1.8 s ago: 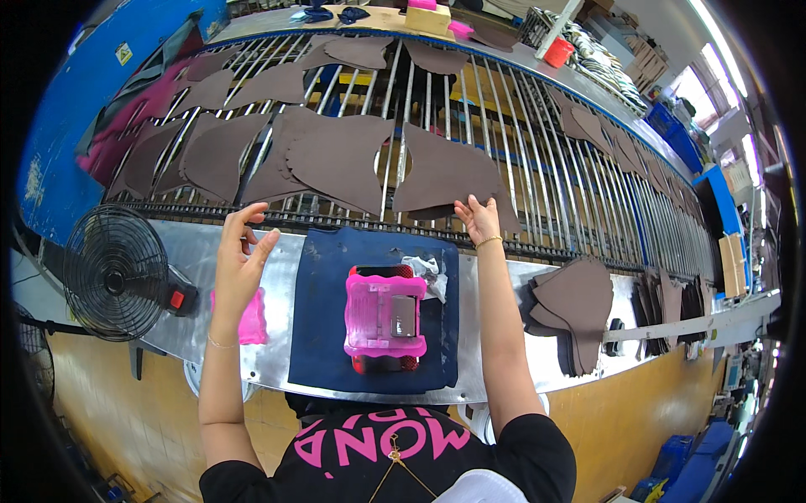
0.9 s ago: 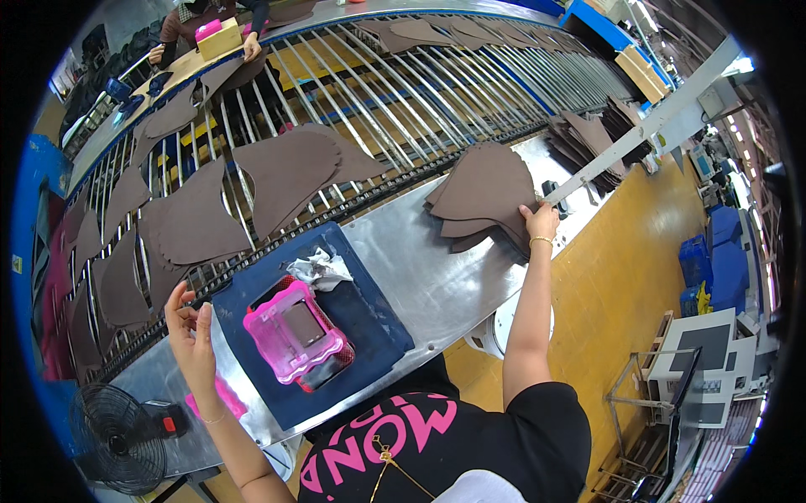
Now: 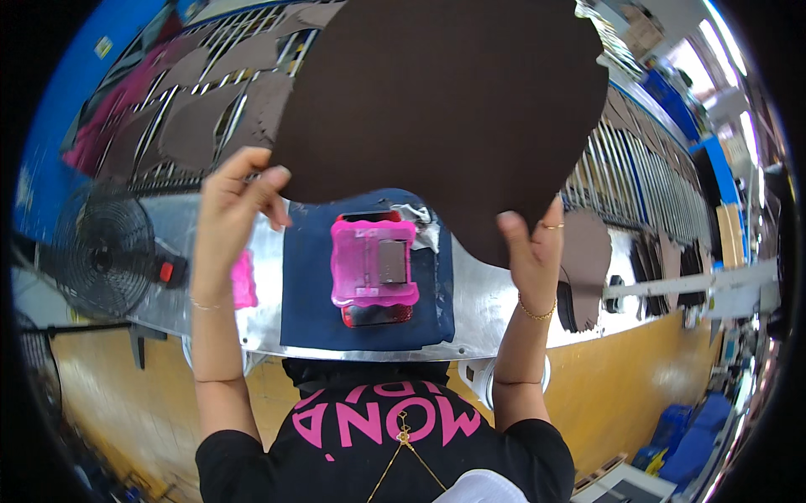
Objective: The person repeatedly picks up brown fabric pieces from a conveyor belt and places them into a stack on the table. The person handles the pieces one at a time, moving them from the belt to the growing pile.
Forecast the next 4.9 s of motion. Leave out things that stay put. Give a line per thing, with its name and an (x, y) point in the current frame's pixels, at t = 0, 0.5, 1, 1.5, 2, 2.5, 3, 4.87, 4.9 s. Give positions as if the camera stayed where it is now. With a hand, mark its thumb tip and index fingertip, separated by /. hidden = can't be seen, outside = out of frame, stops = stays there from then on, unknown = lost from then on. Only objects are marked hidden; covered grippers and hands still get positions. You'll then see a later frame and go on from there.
brown fabric piece: (447, 107) (353, 155) (517, 265) (542, 198) (447, 98) (413, 116) stops
brown fabric piece: (584, 251) (584, 251) (584, 251) (584, 251) (584, 251) (584, 251) (579, 247) (457, 263) (472, 264)
left hand: (282, 177)/(281, 152) (193, 222)/(190, 212) (378, 250)/(379, 238) (521, 114)/(515, 109) (426, 52)/(452, 2) (284, 161)/(279, 103) (327, 185)/(317, 131) (309, 245)/(309, 241) (325, 247)/(324, 242)
right hand: (503, 213)/(516, 184) (414, 245)/(416, 237) (527, 292)/(529, 286) (593, 251)/(596, 239) (460, 129)/(457, 124) (514, 163)/(522, 168) (578, 287)/(593, 297) (500, 287)/(502, 282) (511, 290)/(513, 284)

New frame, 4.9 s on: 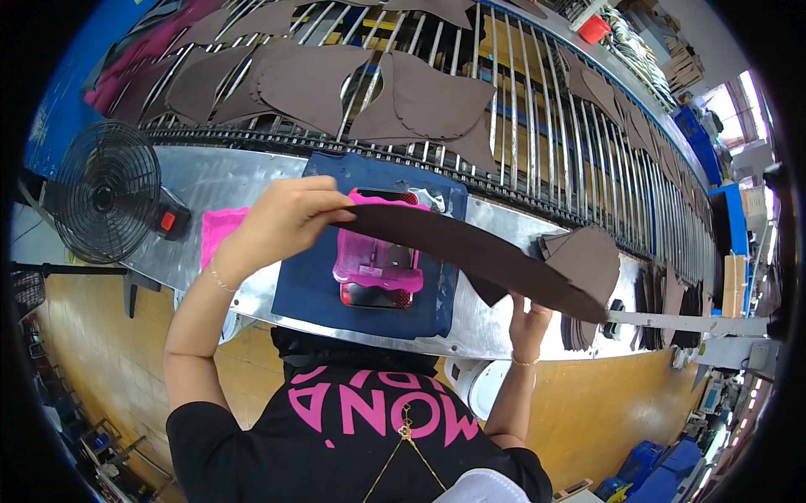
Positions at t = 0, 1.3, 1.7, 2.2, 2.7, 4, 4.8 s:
brown fabric piece: (485, 255) (455, 98) (447, 104) (418, 96) stops
brown fabric piece: (586, 260) (580, 265) (581, 266) (596, 266) (458, 76) (579, 268) outside
left hand: (336, 214)/(336, 208) (418, 101)/(418, 96) (399, 103)/(378, 85) (345, 128)/(348, 113) (274, 113)/(279, 109) (444, 237)/(440, 225) (268, 193)/(271, 163)
right hand: (516, 290)/(519, 284) (580, 305)/(598, 314) (581, 306)/(600, 314) (620, 307)/(626, 299) (519, 212)/(530, 197) (615, 315)/(617, 303) (395, 14)/(396, 10)

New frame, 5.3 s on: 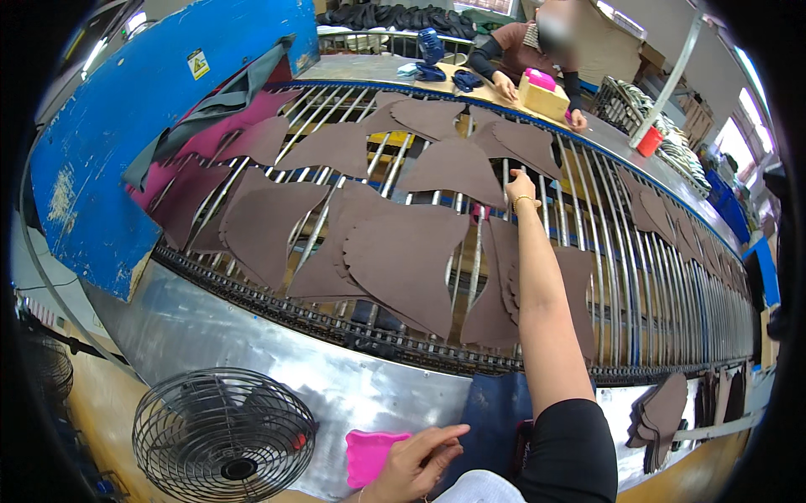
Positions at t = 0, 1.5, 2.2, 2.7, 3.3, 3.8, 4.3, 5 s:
brown fabric piece: (451, 170) (484, 195) stops
brown fabric piece: (666, 405) (708, 394) (581, 384) (600, 460) (669, 339) (617, 312) stops
left hand: (452, 445)/(455, 425) (550, 454)/(561, 437) (424, 491)/(421, 476) (538, 461)/(539, 454) (597, 438)/(603, 421) (519, 443)/(520, 423) (541, 432)/(547, 414) (597, 428)/(615, 389)
right hand: (508, 185)/(507, 171) (695, 430)/(699, 417) (576, 455)/(580, 452) (611, 458)/(616, 453) (682, 370)/(682, 360) (650, 337)/(654, 331) (658, 432)/(669, 432) (701, 435)/(696, 427)

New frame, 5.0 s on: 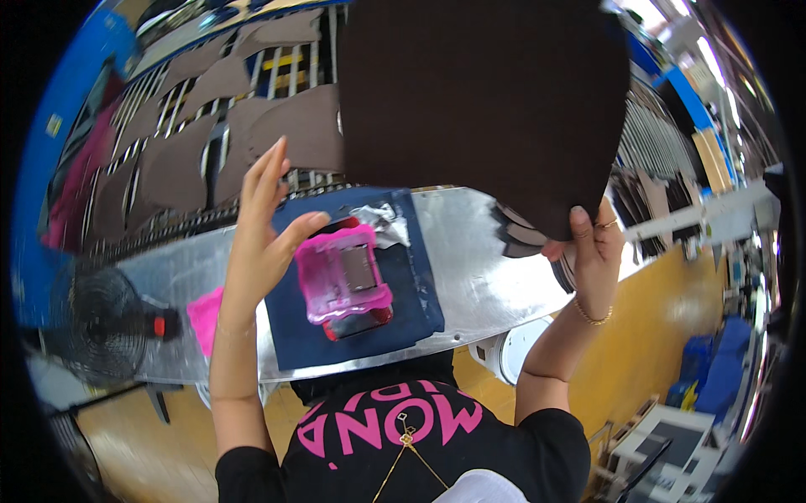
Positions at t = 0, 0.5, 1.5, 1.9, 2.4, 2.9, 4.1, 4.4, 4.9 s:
brown fabric piece: (485, 107) (268, 148) (536, 195) (449, 86) (402, 119) (381, 122) stops
brown fabric piece: hidden (549, 208) (549, 208) (549, 208) (549, 208) (551, 200) (568, 155) (356, 113) (256, 193)
left hand: (310, 206)/(293, 153) (150, 281)/(146, 268) (408, 201)/(395, 195) (257, 139)/(245, 114) (205, 221)/(194, 199) (234, 211)/(225, 185) (274, 219)/(262, 181) (256, 212)/(254, 193) (163, 282)/(164, 274)
right hand: (575, 205)/(562, 197) (352, 251)/(360, 243) (577, 237)/(578, 240) (473, 135)/(479, 130) (412, 136)/(425, 137) (570, 234)/(588, 238) (597, 216)/(600, 206) (488, 196)/(492, 178) (368, 256)/(367, 244)

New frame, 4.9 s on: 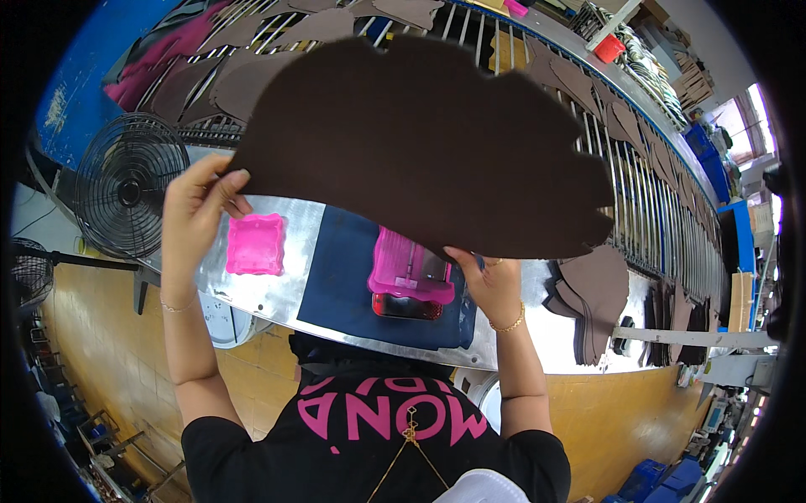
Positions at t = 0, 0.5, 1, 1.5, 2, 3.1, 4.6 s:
brown fabric piece: (422, 145) (537, 290) (586, 207) (518, 126) (490, 124) stops
brown fabric piece: (596, 280) (596, 280) (596, 280) (596, 280) (596, 280) (620, 274) (521, 275)
left hand: (245, 177)/(248, 171) (415, 239)/(417, 232) (581, 132)/(583, 135) (575, 71)/(609, 49) (408, 96)/(430, 44) (424, 183)/(445, 131) (393, 229)/(396, 224)
right hand: (451, 251)/(456, 240) (543, 319)/(544, 314) (619, 292)/(625, 280) (521, 153)/(520, 153) (535, 167)/(537, 182) (624, 319)/(629, 307) (534, 309)/(538, 303)

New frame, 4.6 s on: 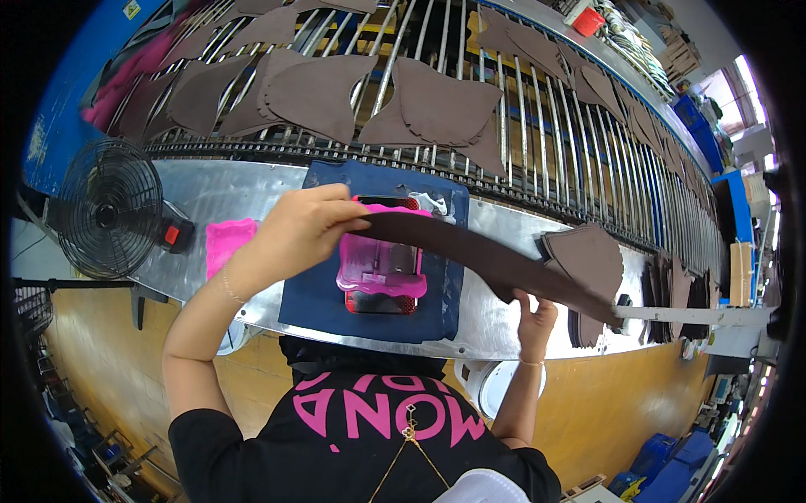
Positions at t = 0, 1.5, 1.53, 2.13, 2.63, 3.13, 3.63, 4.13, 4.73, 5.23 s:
brown fabric piece: (497, 262) (466, 127) (460, 124) hidden hidden (436, 111) stops
brown fabric piece: (588, 258) (601, 276) (603, 273) (553, 59) (362, 96) (421, 236) (535, 188) outside (318, 23) (275, 5)
left hand: (357, 225)/(359, 219) (416, 116)/(400, 101) (416, 116)/(398, 96) (336, 75)/(352, 74) (167, 175)/(172, 163) (299, 225)/(301, 221) (427, 229)/(431, 201) (273, 243)/(290, 213) (248, 229)/(273, 210) (258, 248)/(274, 223)
right hand: (521, 293)/(524, 287) (590, 323)/(604, 318) (595, 325)/(609, 318) (563, 235)/(568, 220) (403, 230)/(407, 228) (488, 275)/(487, 267) (626, 292)/(630, 277) (428, 32)/(432, 25) (394, 42)/(399, 38) (456, 91)/(462, 82)

